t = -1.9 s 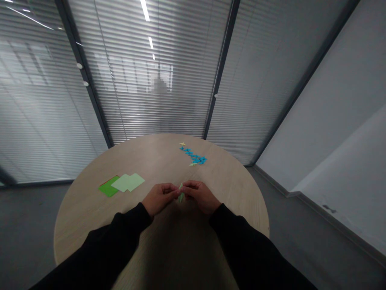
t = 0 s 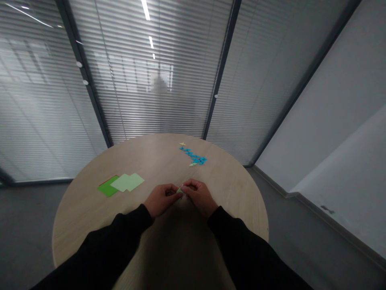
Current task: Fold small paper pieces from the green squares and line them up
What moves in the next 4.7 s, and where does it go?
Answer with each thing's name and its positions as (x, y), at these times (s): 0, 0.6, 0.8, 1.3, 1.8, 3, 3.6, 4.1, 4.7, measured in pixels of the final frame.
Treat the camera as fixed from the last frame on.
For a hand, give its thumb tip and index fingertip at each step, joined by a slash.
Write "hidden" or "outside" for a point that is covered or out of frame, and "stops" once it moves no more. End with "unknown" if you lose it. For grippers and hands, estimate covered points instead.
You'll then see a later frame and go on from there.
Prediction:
small light green folded paper: (180, 191) (180, 191) (180, 189) (178, 189) (178, 187) (176, 190) (177, 183) stops
left hand: (184, 193)/(180, 197) (184, 194)/(182, 196) (183, 192)/(182, 198) (184, 191)/(181, 200) (176, 185)/(177, 187) (176, 183)/(173, 188) (180, 185)/(178, 188) (180, 186)/(177, 193) (179, 187)/(177, 193)

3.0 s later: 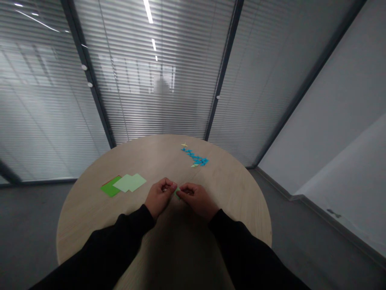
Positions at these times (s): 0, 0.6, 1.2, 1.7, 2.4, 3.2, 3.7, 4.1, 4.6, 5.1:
small light green folded paper: (177, 191) (179, 184) (179, 185) (178, 185) (178, 183) (177, 181) (178, 183) (180, 183) stops
left hand: (178, 184)/(175, 188) (181, 186)/(179, 189) (181, 187)/(179, 194) (180, 188)/(178, 194) (181, 186)/(179, 192) (179, 185)/(177, 190) (180, 182)/(178, 191) (179, 181)/(177, 191) (181, 183)/(182, 189) (181, 186)/(182, 183)
right hand: (177, 192)/(178, 194) (181, 186)/(183, 184) (183, 187)/(183, 187) (183, 188)/(182, 191) (184, 186)/(183, 188) (183, 189)/(180, 188) (180, 185)/(182, 184) (181, 186)/(183, 187) (182, 185)/(184, 188) (185, 185)/(183, 184)

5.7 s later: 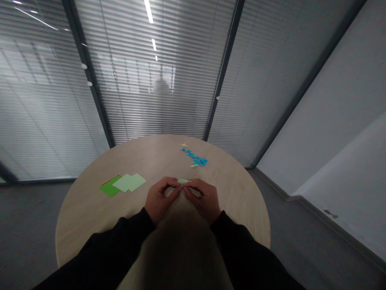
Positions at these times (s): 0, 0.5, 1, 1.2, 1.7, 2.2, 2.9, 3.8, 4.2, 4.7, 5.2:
left hand: (180, 188)/(179, 187) (181, 187)/(180, 186) (181, 187)/(181, 186) (180, 189)/(179, 189) (180, 188)/(178, 188) (182, 187)/(178, 187) (181, 187)/(183, 184) (181, 184)/(179, 186) (180, 185)/(176, 177) (180, 187)/(180, 185) (181, 187)/(180, 187)
right hand: (185, 188)/(182, 188) (185, 186)/(183, 185) (186, 186)/(185, 187) (185, 188)/(184, 189) (185, 188)/(185, 187) (185, 186)/(190, 183) (185, 188)/(189, 178) (182, 189)/(181, 179) (187, 185)/(184, 184) (184, 188)/(183, 186) (186, 187)/(185, 187)

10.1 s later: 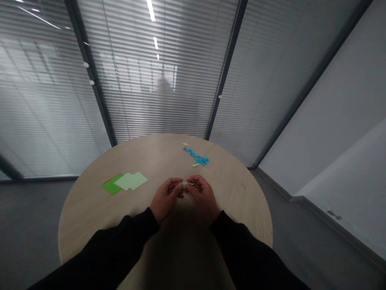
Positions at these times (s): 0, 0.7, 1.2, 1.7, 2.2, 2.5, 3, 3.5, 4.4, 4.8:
right hand: (186, 185)/(188, 182) (181, 187)/(182, 187) (185, 186)/(187, 186) (185, 187)/(185, 187) (186, 188)/(185, 188) (186, 188)/(186, 186) (185, 188)/(187, 188) (184, 187)/(186, 186) (185, 186)/(186, 183) (186, 187)/(186, 181)

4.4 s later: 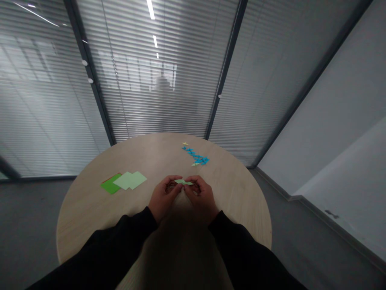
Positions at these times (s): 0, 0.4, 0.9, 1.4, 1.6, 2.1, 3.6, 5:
left hand: (183, 184)/(181, 179) (181, 183)/(180, 180) (181, 182)/(180, 181) (182, 185)/(180, 185) (177, 187)/(179, 186) (181, 183)/(181, 185) (182, 186)/(182, 188) (182, 185)/(180, 189)

